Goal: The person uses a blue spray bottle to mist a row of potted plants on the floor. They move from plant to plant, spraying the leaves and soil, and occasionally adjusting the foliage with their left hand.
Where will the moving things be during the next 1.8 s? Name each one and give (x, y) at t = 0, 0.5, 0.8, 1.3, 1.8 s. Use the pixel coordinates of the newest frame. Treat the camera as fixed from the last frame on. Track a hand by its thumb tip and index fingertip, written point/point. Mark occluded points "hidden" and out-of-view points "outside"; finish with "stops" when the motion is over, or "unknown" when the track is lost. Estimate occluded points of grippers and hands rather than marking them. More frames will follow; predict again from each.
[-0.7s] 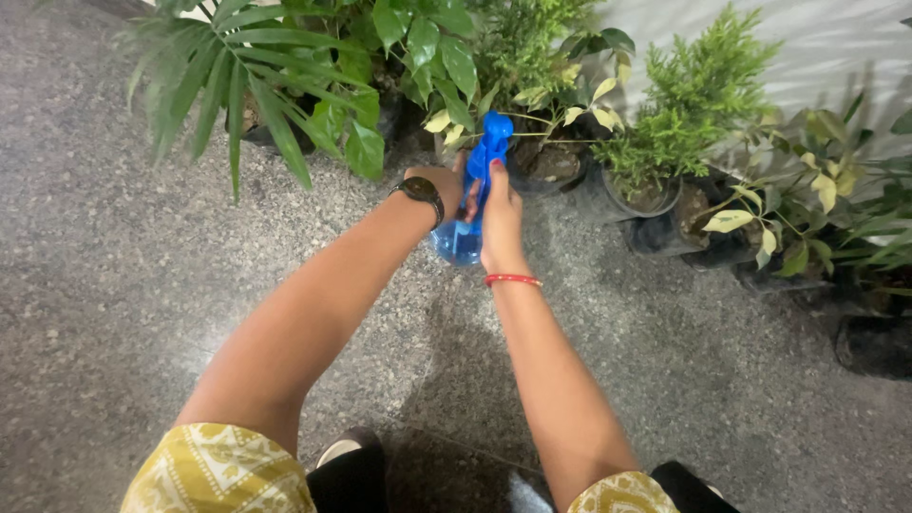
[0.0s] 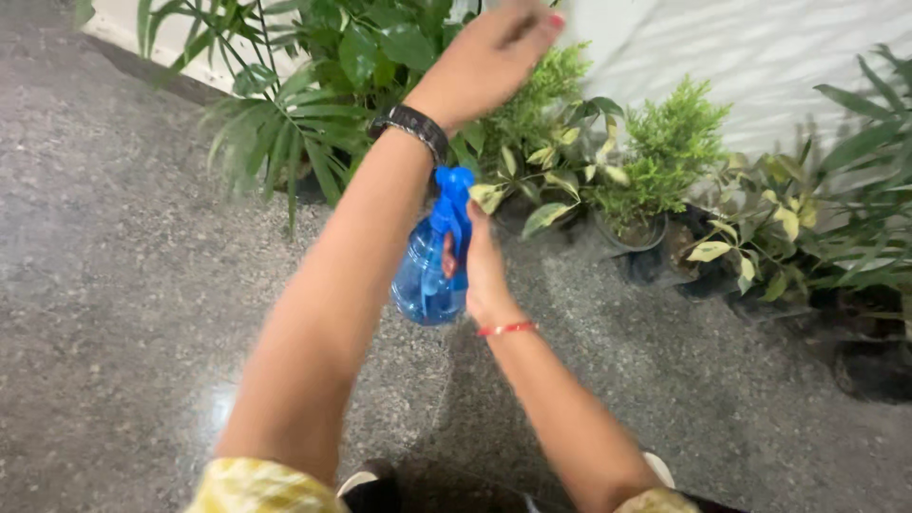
blue spray bottle: (435, 256) (460, 231) (429, 213) (430, 215) (422, 213)
left hand: (551, 30)/(544, 38) (351, 70)/(362, 79) (363, 72)/(369, 71) (363, 77)/(367, 84) (374, 81)/(370, 80)
right hand: (475, 204)/(455, 241) (466, 138)/(460, 179) (445, 120)/(439, 160) (445, 130)/(439, 166) (446, 132)/(430, 156)

